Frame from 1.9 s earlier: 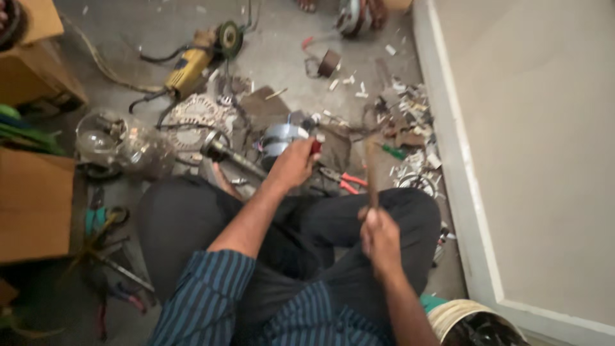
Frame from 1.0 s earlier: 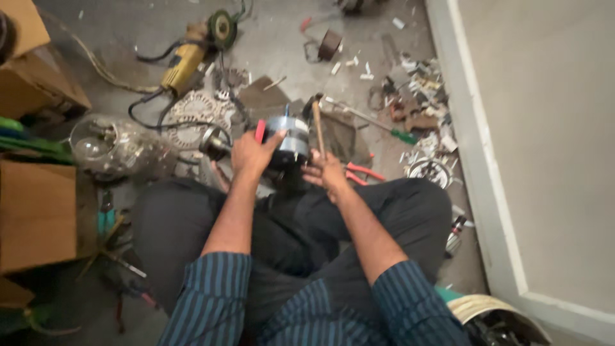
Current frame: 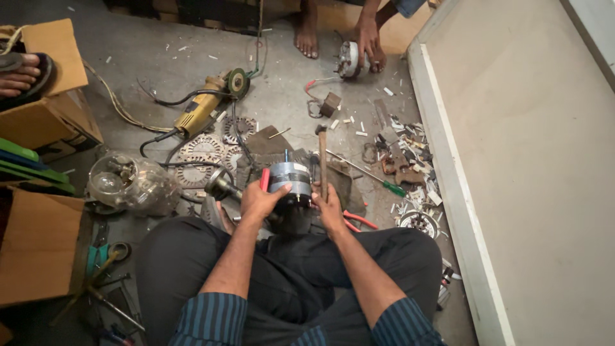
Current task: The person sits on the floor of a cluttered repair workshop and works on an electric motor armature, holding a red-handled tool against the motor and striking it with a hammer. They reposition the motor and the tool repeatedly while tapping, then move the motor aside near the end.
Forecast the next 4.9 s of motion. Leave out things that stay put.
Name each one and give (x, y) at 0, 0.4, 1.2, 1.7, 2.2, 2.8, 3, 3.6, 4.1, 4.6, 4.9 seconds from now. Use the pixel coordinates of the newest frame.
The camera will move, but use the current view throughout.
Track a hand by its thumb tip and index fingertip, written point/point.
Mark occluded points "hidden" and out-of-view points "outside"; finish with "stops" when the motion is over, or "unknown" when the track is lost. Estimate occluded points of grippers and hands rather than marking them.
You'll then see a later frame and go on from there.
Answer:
wooden-handled hammer: (323, 163) (321, 158) (328, 170) (317, 186) (318, 181) (311, 179) (311, 178) (317, 188) (370, 215) (363, 220) (367, 210)
red-handled chisel tool: (265, 180) (258, 186) (251, 183) (262, 180) (262, 177) (260, 175) (261, 174) (260, 174) (302, 169) (317, 181) (316, 181)
left hand: (290, 188)/(272, 185) (281, 187)/(274, 178) (280, 181)/(259, 179) (292, 183)/(263, 178) (293, 186)/(277, 170) (288, 183)/(277, 167) (286, 180)/(273, 163) (288, 178)/(263, 162) (304, 173)/(303, 164) (318, 187)/(322, 173) (321, 189)/(320, 174)
right hand: (312, 191)/(313, 181) (311, 190)/(312, 178) (313, 197)/(312, 190) (308, 194)/(304, 195) (306, 199)/(307, 195) (302, 203)/(301, 197) (298, 200)/(297, 194) (307, 204)/(304, 193) (355, 233)/(353, 222) (350, 239)/(345, 231) (354, 248)/(351, 243)

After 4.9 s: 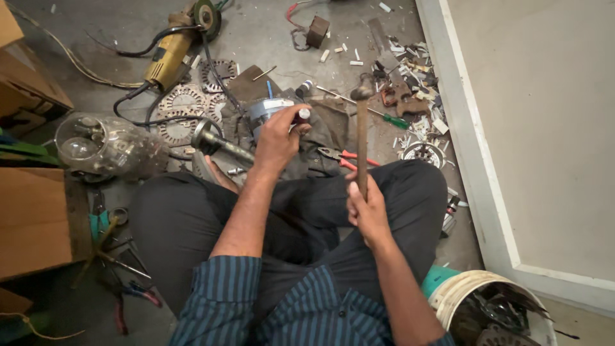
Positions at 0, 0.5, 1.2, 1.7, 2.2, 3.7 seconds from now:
wooden-handled hammer: (362, 144) (343, 154) (370, 157) (358, 163) (354, 160) (353, 168)
red-handled chisel tool: (301, 117) (303, 122) (309, 114) (320, 122) (313, 117) (314, 120)
left hand: (308, 126)/(305, 108) (303, 129)/(303, 116) (313, 126)/(311, 117) (317, 130)/(317, 120) (312, 126)/(313, 109) (316, 129)/(314, 113)
right hand: (351, 187)/(347, 182) (350, 203)/(356, 183) (366, 198)/(370, 181) (358, 206)/(364, 187) (354, 199)/(360, 182) (350, 201)/(359, 181)

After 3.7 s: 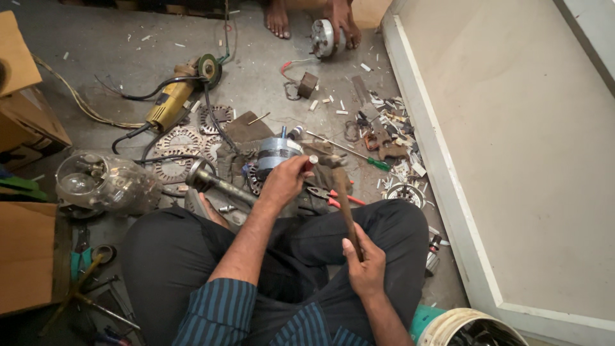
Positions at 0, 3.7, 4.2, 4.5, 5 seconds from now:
wooden-handled hammer: (346, 210) (364, 189) (357, 189) (361, 187) (359, 179)
red-handled chisel tool: (309, 164) hidden hidden hidden (296, 127)
right hand: (344, 241)/(351, 222) (356, 223)/(362, 210) (354, 230)/(362, 214) (358, 230)/(367, 212) (351, 217)/(351, 207)

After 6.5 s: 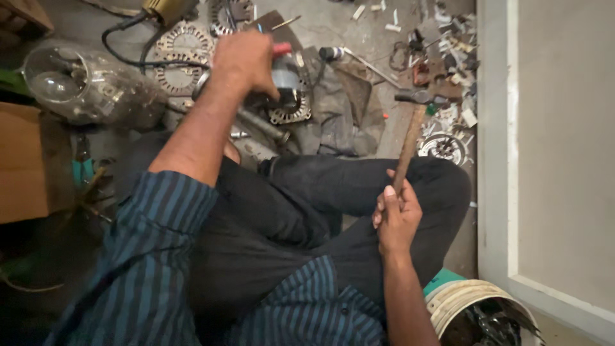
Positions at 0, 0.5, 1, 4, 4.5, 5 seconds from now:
wooden-handled hammer: (408, 146) (370, 96) (352, 103) (344, 101) stops
red-handled chisel tool: (279, 49) (252, 35) (282, 56) hidden (308, 55) hidden
silver electric motor: (274, 79) (253, 63) (269, 77) hidden (291, 87) hidden
left hand: (270, 98)/(257, 62) (252, 82)/(241, 43) (260, 92)/(263, 49) unknown
right hand: (388, 187)/(389, 172) (380, 124)/(385, 109) (371, 127)/(373, 116) unknown

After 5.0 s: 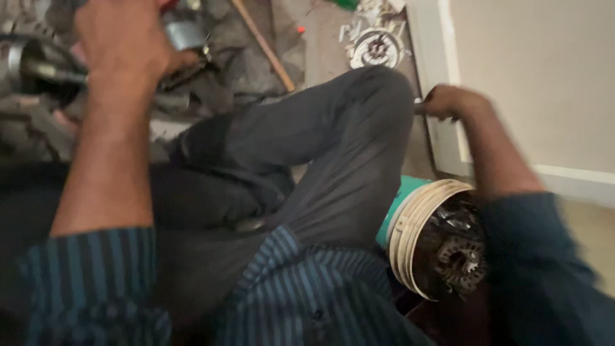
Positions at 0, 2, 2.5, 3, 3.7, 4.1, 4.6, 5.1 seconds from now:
wooden-handled hammer: (261, 40) (261, 40) (254, 20) (322, 11) (329, 38) (322, 48) (308, 91) (301, 74)
red-handled chisel tool: hidden hidden hidden hidden (208, 16) (213, 24) (223, 20) (235, 20)
silver electric motor: hidden hidden (166, 20) (155, 21) (135, 22) stops
metal cylinder with drill chuck: (421, 107) (226, 37) (233, 49) stops
right hand: (420, 111)/(434, 111) (229, 49)/(226, 2) (271, 54)/(279, 45) (314, 43)/(308, 34) (320, 77)/(312, 65) (311, 107)/(314, 83) (311, 154)/(308, 131) (319, 141)/(311, 144)

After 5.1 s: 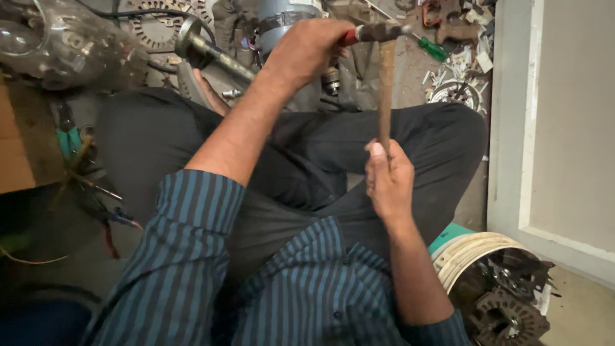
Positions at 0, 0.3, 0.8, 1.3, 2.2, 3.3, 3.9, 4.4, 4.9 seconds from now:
wooden-handled hammer: (385, 91) (393, 99) (404, 112) (398, 108) (389, 107) (401, 95) (564, 177) (414, 103) (393, 44)
red-handled chisel tool: (348, 37) (354, 36) (330, 21) (333, 34) (340, 34) (333, 17) (339, 34) (328, 24) (316, 38)
left hand: (339, 48)/(351, 34) (340, 47)/(349, 38) (331, 35)/(334, 20) (330, 43)/(337, 29) (338, 46)/(340, 31) (333, 35)/(334, 18) (336, 44)/(341, 28) (331, 37)/(329, 20) (320, 3)/(313, 8)
right hand: (383, 152)/(374, 153) outside (395, 161)/(386, 171) (388, 155)/(377, 167) (384, 160)/(373, 158) (392, 142)/(381, 154) (483, 206)/(466, 191) (393, 134)/(384, 151) (363, 78)/(373, 68)

